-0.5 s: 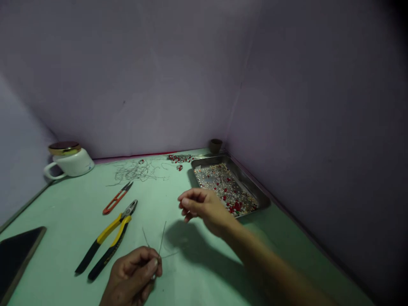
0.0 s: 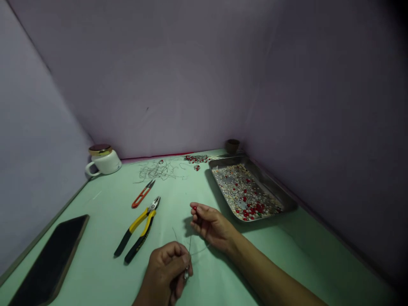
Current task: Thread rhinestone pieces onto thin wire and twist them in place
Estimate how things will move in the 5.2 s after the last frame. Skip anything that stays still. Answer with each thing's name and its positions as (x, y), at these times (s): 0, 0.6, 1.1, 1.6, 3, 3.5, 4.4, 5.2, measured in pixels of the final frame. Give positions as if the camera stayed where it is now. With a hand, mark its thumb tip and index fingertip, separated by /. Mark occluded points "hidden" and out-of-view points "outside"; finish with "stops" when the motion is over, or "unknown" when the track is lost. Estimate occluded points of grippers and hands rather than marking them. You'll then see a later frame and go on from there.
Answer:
thin wire sprig with beads: (189, 259) (186, 255) (185, 255) (185, 255) (184, 235) (182, 233) (184, 237) (182, 239)
red rhinestone: (194, 207) (193, 210) (192, 212) (192, 213) (185, 226) (182, 227) (185, 237) (184, 241)
left hand: (192, 252)/(189, 266) (189, 249)/(185, 263) (188, 246)/(184, 260) (187, 248)/(182, 262) (184, 239)/(182, 240) (183, 234)/(182, 236) (180, 234)/(179, 246) (178, 234)/(176, 246)
right hand: (197, 209)/(193, 205) (194, 209)/(191, 210) (194, 210)/(190, 211) (194, 209)/(191, 212) (188, 224)/(186, 217) (184, 232)/(178, 226) (185, 244)/(183, 236) (182, 248)/(182, 243)

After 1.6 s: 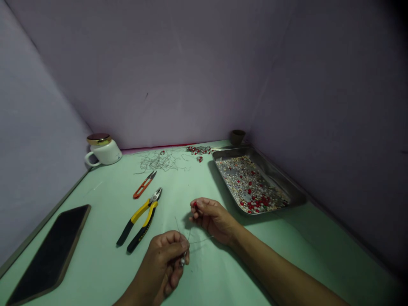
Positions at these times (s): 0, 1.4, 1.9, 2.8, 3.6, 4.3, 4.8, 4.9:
thin wire sprig with beads: (187, 247) (186, 228) (184, 225) (186, 229) (184, 231) (187, 233) (181, 248) (183, 248)
red rhinestone: (194, 205) (188, 218) (184, 219) (187, 230) (186, 233) (187, 235) (183, 249) hidden
left hand: (189, 240)/(184, 254) (186, 231)/(184, 232) (185, 226)/(184, 228) (182, 226)/(181, 238) (180, 226)/(177, 238) (178, 222)/(178, 231) (172, 238)/(182, 241) (177, 241)/(185, 244)
right hand: (197, 202)/(193, 204) (190, 216)/(188, 209) (186, 225)/(180, 218) (187, 237)/(184, 228) (184, 240)/(184, 235) (184, 235)/(188, 240) (181, 253)/(184, 265) (183, 259)/(187, 273)

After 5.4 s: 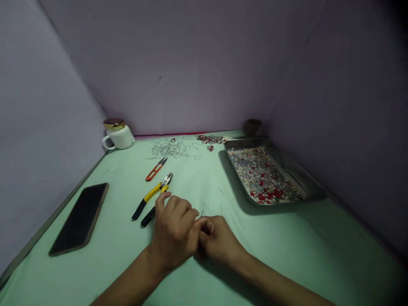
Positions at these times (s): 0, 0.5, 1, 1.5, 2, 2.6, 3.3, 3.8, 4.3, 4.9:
thin wire sprig with beads: (201, 216) (195, 218) (200, 213) (194, 225) (194, 223) (197, 218) (188, 247) (193, 225) (193, 218) (195, 220)
red rhinestone: hidden hidden (198, 216) (196, 222) (193, 227) (197, 221) (195, 226) (193, 230) hidden hidden
left hand: (195, 215)/(198, 221) (187, 211)/(190, 217) (187, 210)/(187, 221) (195, 226)/(192, 230) (192, 208)/(196, 213) (191, 215)/(184, 225) (196, 223)/(205, 224) (191, 209)/(187, 222) (187, 210)/(190, 207) (190, 216)/(193, 224)
right hand: (195, 235)/(194, 243) (193, 218)/(197, 226) (199, 214)/(199, 219) (191, 243)/(192, 246) (194, 226)/(196, 233) (196, 220)/(199, 227) (193, 257)/(190, 262) (193, 231)/(195, 235) (194, 221)/(197, 226) (193, 225)/(197, 229)

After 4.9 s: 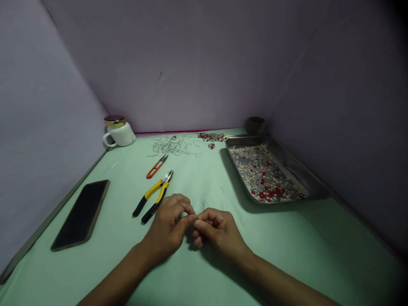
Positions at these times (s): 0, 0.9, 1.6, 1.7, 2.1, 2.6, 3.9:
left hand: (190, 214)/(193, 221) (198, 210)/(199, 209) (194, 212)/(190, 221) (193, 212)/(189, 219) (194, 210)/(193, 220) (199, 212)/(197, 224) (194, 209)/(196, 222)
right hand: (193, 222)/(197, 226) (195, 214)/(195, 216) (189, 232)/(192, 232) (189, 232)/(191, 232) (196, 217)/(195, 210) (203, 208)/(203, 215) (205, 205)/(199, 203)

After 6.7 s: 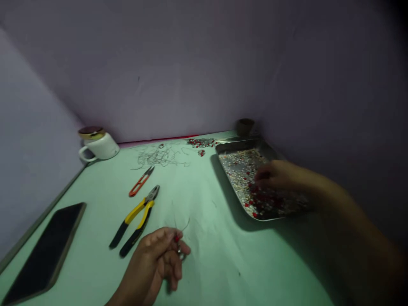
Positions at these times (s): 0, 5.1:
right hand: (255, 184)/(254, 185) (259, 203)/(254, 201)

